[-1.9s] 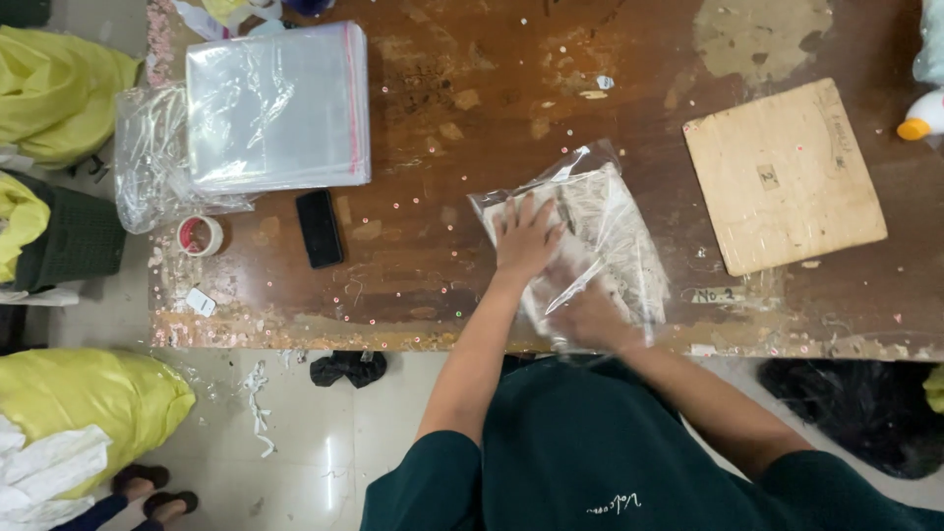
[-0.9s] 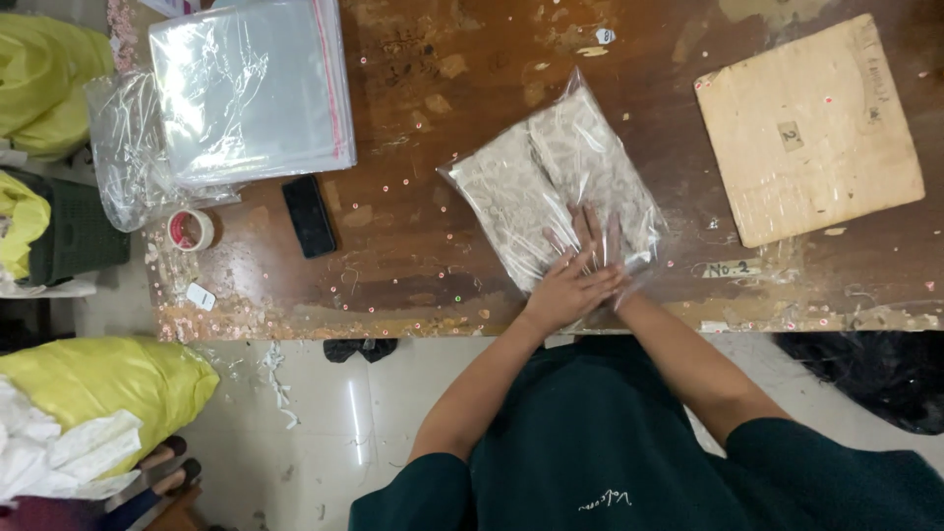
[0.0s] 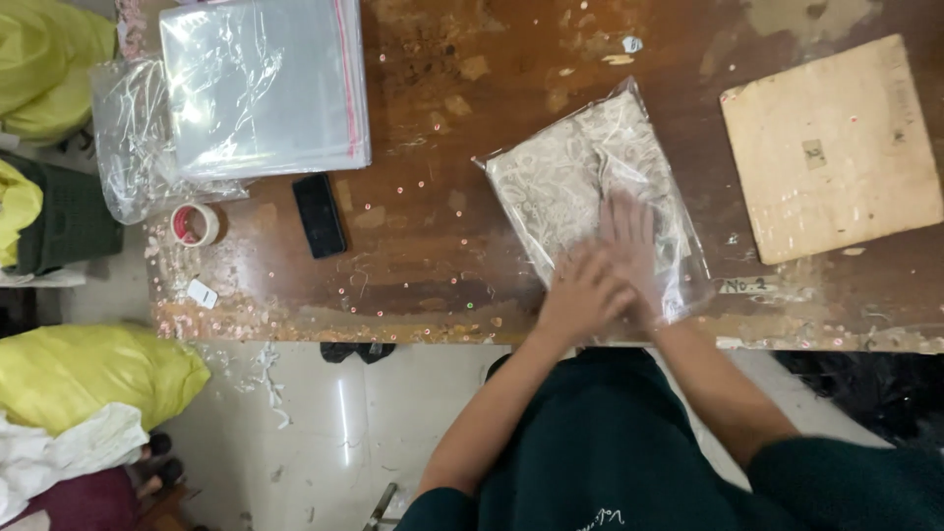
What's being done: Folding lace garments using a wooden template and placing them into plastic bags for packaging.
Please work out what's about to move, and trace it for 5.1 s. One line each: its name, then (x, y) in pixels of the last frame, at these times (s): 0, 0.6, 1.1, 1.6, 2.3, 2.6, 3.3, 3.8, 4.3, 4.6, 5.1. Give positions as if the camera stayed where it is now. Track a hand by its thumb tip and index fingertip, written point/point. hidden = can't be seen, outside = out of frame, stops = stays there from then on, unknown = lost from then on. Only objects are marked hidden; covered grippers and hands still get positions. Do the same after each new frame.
folded lace garment in clear plastic bag: (593, 207) (610, 219) (605, 196) (623, 209) (597, 186) (594, 191) (587, 198) (586, 200) (588, 198) (590, 200) (583, 207)
left hand: (638, 298)/(629, 276) (564, 276)/(521, 261) (655, 259)/(634, 217) (573, 315)/(562, 272) (535, 297)/(535, 288) (526, 291)/(534, 288) (522, 288)/(530, 294) (526, 288)/(530, 288) (535, 296)/(537, 299) (537, 299)/(544, 299) (509, 296)/(513, 292)
right hand: (583, 244)/(605, 203) (556, 318)/(576, 283) (633, 284)/(642, 260) (653, 305)/(669, 288) (559, 314)/(550, 300) (538, 314)/(540, 308) (530, 314)/(532, 307) (558, 327)/(557, 316) (543, 321)/(547, 312) (549, 326)/(555, 321) (934, 311)/outside

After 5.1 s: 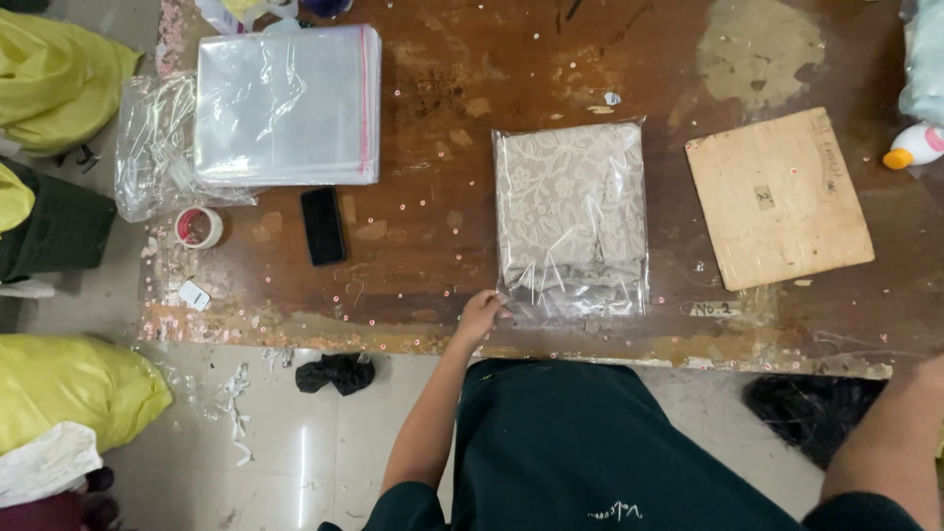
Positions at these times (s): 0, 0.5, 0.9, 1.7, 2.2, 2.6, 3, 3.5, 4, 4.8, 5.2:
folded lace garment in clear plastic bag: (571, 221) (575, 219) (574, 218) (611, 201) (587, 184) hidden hidden hidden hidden hidden hidden
beige lace garment with sleeves: hidden hidden hidden hidden hidden hidden hidden hidden outside outside (514, 519)
left hand: (501, 299)/(504, 298) (509, 313)/(512, 311) (501, 280)/(496, 282) (655, 266)/(661, 253) (498, 242)/(506, 240) (506, 227)/(514, 227) (540, 302)/(534, 273) (552, 328)/(545, 292) (384, 414)/(388, 379) (438, 458)/(451, 466) (521, 414)/(546, 402)
right hand: (876, 342)/(892, 332) (645, 310)/(634, 298) (644, 272)/(645, 276) (558, 312)/(556, 306) (580, 263)/(563, 259) (532, 19)/outside (586, 318)/(576, 293) (599, 365)/(602, 336) (451, 493)/(467, 471) (404, 487)/(415, 481) outside

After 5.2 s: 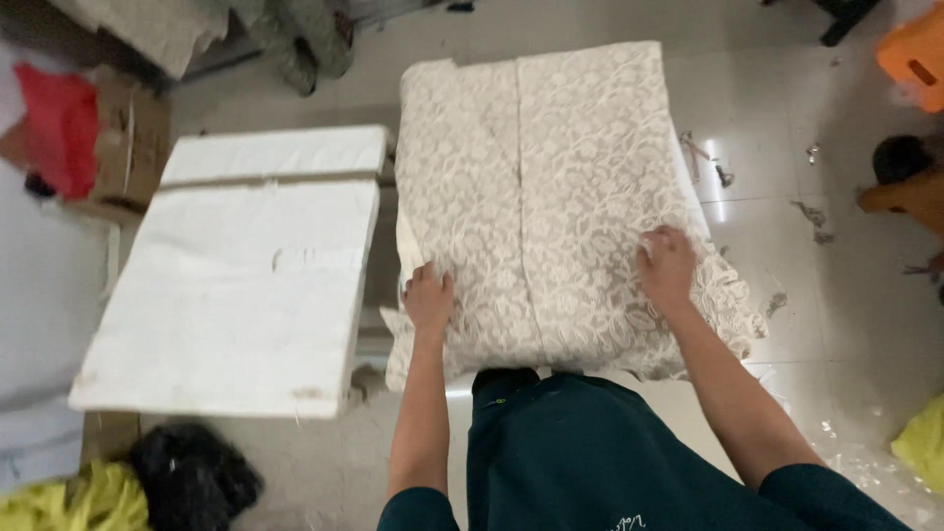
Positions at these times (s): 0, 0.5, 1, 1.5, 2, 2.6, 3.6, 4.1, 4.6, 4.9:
beige lace garment with sleeves: (549, 218) (582, 296) (605, 307) (603, 265) (562, 199) (544, 249) (289, 360) outside (161, 396) (256, 362)
left hand: (447, 276)/(432, 266) (450, 275)/(438, 275) (475, 266)/(471, 266) (447, 286)/(453, 273) (441, 354)/(443, 347) (478, 502)/(475, 500) outside outside outside/(285, 530) (389, 435)/(394, 429)
right hand: (643, 247)/(646, 236) (713, 282)/(731, 272) (743, 250)/(753, 250) (756, 198)/(757, 190) (653, 39)/(655, 32) (533, 42)/(532, 38) unknown

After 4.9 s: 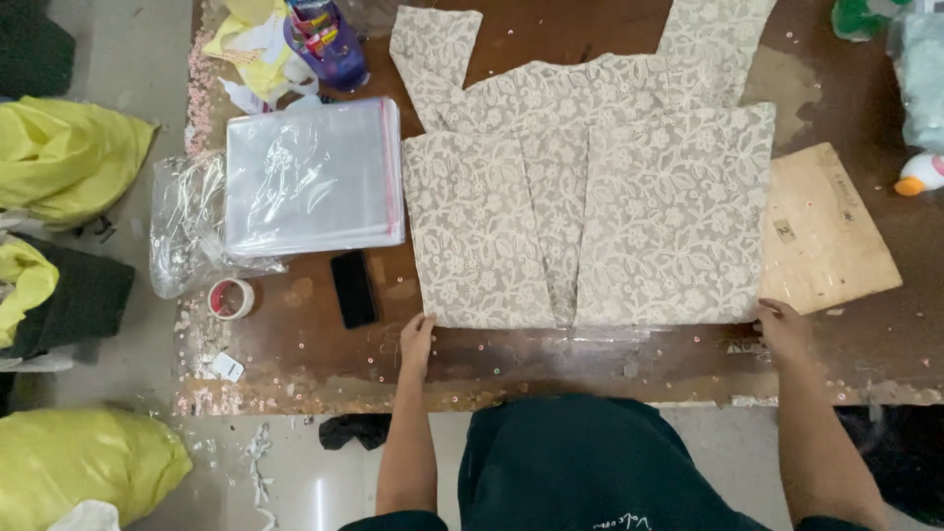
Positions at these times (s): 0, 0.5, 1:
beige lace garment with sleeves: (587, 199) (595, 202) (602, 233)
left hand: (431, 315)/(435, 314) (431, 318)/(433, 320) (452, 363)/(442, 373)
right hand: (758, 307)/(757, 303) (778, 302)/(779, 307) (795, 350)/(790, 349)

